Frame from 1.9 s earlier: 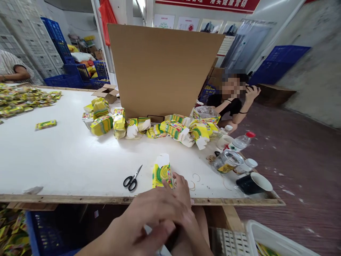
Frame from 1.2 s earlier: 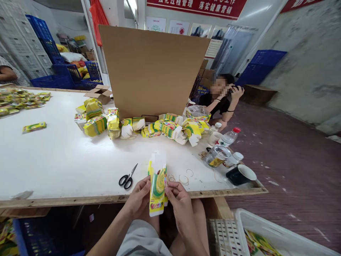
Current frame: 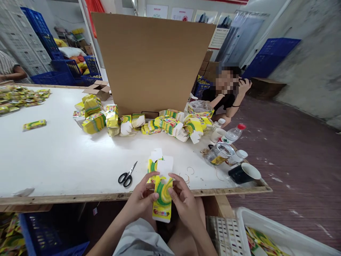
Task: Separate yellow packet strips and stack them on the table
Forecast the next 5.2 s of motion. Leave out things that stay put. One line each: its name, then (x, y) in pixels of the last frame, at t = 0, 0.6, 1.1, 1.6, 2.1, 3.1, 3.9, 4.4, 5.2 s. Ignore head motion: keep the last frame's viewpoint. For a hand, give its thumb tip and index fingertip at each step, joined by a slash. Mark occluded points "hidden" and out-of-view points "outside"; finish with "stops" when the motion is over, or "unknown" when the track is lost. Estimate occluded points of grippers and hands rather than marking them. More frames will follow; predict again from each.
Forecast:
yellow printed carton: (163, 195) (164, 198) (167, 206) (251, 238) hidden hidden hidden hidden hidden
yellow printed carton: (155, 166) (155, 166) (155, 166) (156, 169) (171, 182) (166, 191) (170, 205) (175, 213) hidden
yellow printed carton: hidden hidden hidden hidden (155, 169) (155, 169) (155, 169) (155, 169) (168, 178)
left hand: (161, 194)/(159, 175) (163, 195)/(165, 180) (167, 200)/(167, 180) (156, 188)/(161, 176) (164, 204)/(168, 188) (162, 190)/(156, 170) (168, 203)/(171, 186) (173, 208)/(175, 187) (159, 192)/(168, 186)
right hand: (169, 187)/(169, 176) (175, 185)/(170, 180) (170, 186)/(167, 180) (243, 206)/(242, 202) (175, 186)/(175, 182) (169, 191)/(173, 180) (177, 195)/(175, 185) (178, 192)/(175, 186) (181, 186)/(174, 192)

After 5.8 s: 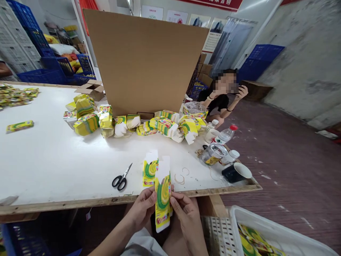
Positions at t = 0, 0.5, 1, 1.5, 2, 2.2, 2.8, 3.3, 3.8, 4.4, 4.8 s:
yellow printed carton: (163, 196) (164, 194) (167, 213) (164, 209) (169, 214) (204, 216) hidden hidden hidden hidden hidden
yellow printed carton: (150, 171) (150, 171) (150, 171) (150, 171) (150, 171) (150, 171) (164, 189) (162, 201) (166, 200) (170, 217) (167, 209)
left hand: (159, 194)/(167, 190) (160, 191)/(158, 178) (164, 210)/(162, 184) (162, 204)/(165, 185) (167, 208)/(169, 188) (161, 199)/(165, 183) (154, 206)/(165, 201) (157, 195)/(167, 192) (163, 191)/(163, 185) (168, 212)/(166, 191) (165, 204)/(167, 185)
right hand: (170, 198)/(169, 195) (167, 197)/(168, 200) (174, 194)/(173, 199) (169, 196)/(167, 185) (172, 193)/(169, 187) (205, 201)/(203, 196) (174, 190)/(170, 188) (170, 202)/(168, 197) (169, 199)/(169, 203) (177, 197)/(175, 199) (176, 196)/(172, 186)

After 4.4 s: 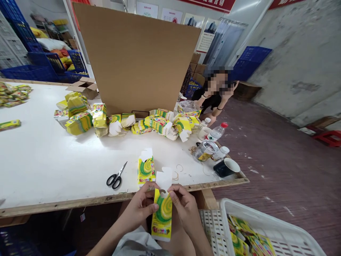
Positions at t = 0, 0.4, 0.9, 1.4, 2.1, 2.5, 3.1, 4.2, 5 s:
yellow printed carton: (163, 210) (160, 202) (162, 209) (234, 224) hidden hidden hidden hidden hidden
yellow printed carton: (146, 169) (146, 169) (146, 169) (146, 169) (167, 183) (158, 194) (159, 194) (159, 204) (195, 218)
left hand: (160, 206)/(160, 186) (158, 199)/(160, 181) (161, 202)/(163, 183) (149, 189)/(151, 171) (153, 199)/(157, 188) (153, 188)/(161, 186) (159, 188)/(158, 180) (158, 197)/(160, 181) (161, 196)/(166, 181)
right hand: (169, 191)/(168, 194) (169, 191)/(166, 181) (166, 192)/(164, 185) (230, 203)/(229, 197) (170, 187)/(167, 189) (164, 194)/(163, 191) (162, 192)/(161, 196) (163, 192)/(161, 180) (199, 202)/(196, 199)

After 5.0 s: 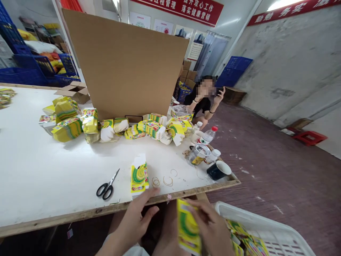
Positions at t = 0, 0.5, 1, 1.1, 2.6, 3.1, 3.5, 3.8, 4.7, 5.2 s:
yellow printed carton: (140, 176) (141, 177) (147, 204) (148, 204) (152, 215) (155, 223) (235, 219) hidden hidden hidden
yellow printed carton: hidden hidden (138, 177) (138, 177) (138, 177) (138, 177) (139, 177) (141, 178) (147, 203) (151, 214)
left hand: (154, 205)/(159, 188) (136, 195)/(146, 188) (141, 198)/(152, 193) (142, 202)/(153, 194) (150, 209)/(151, 190) (154, 215)/(156, 194) (139, 197)/(143, 179) (136, 196)/(144, 190) (145, 199)/(151, 195) (148, 209)/(149, 193)
right hand: (192, 208)/(189, 205) (161, 193)/(155, 202) (153, 203)/(155, 200) (153, 202)/(154, 202) (160, 199)/(158, 189) (159, 198)/(156, 193) (219, 205)/(220, 196) (178, 198)/(175, 199) (151, 206)/(152, 204) (158, 203)/(157, 191)

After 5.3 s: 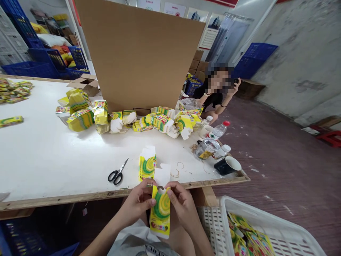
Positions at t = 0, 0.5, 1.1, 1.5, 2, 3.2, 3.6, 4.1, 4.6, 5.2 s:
yellow printed carton: (161, 208) (159, 201) (166, 208) (235, 232) hidden hidden hidden hidden hidden hidden
yellow printed carton: (147, 166) (147, 166) (147, 166) (147, 167) (163, 186) (159, 209) (159, 201) (163, 207) hidden hidden
yellow printed carton: hidden hidden hidden hidden (146, 163) (146, 163) (146, 163) (146, 163) (144, 163) (157, 192)
left hand: (159, 200)/(159, 187) (158, 196)/(161, 182) (166, 202)/(168, 186) (147, 183)/(153, 172) (155, 201)/(155, 180) (158, 202)/(160, 182) (158, 195)/(160, 181) (163, 198)/(164, 182) (137, 168)/(135, 161) (152, 186)/(159, 182)
right hand: (167, 189)/(165, 190) (167, 191)/(165, 180) (171, 188)/(167, 183) (229, 203)/(229, 202) (170, 190)/(169, 186) (168, 190)/(165, 198) (165, 189)/(164, 178) (166, 187)/(164, 181) unknown

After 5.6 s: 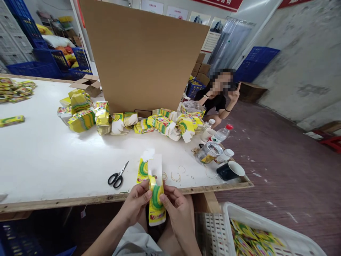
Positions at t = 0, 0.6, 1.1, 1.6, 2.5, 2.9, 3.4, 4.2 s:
yellow printed carton: (156, 196) (158, 202) (162, 203) (160, 201) hidden hidden hidden hidden
yellow printed carton: (144, 169) (144, 169) (144, 169) (144, 169) (145, 167) (157, 186) (155, 194) (159, 213)
left hand: (155, 191)/(159, 182) (155, 200)/(156, 180) (157, 200)/(154, 171) (159, 198)/(160, 177) (139, 173)/(134, 163) (155, 194)/(152, 187) (153, 189)/(157, 184) (156, 205)/(153, 179)
right hand: (160, 193)/(160, 187) (165, 192)/(163, 180) (169, 182)/(170, 171) (163, 189)/(162, 179) unknown

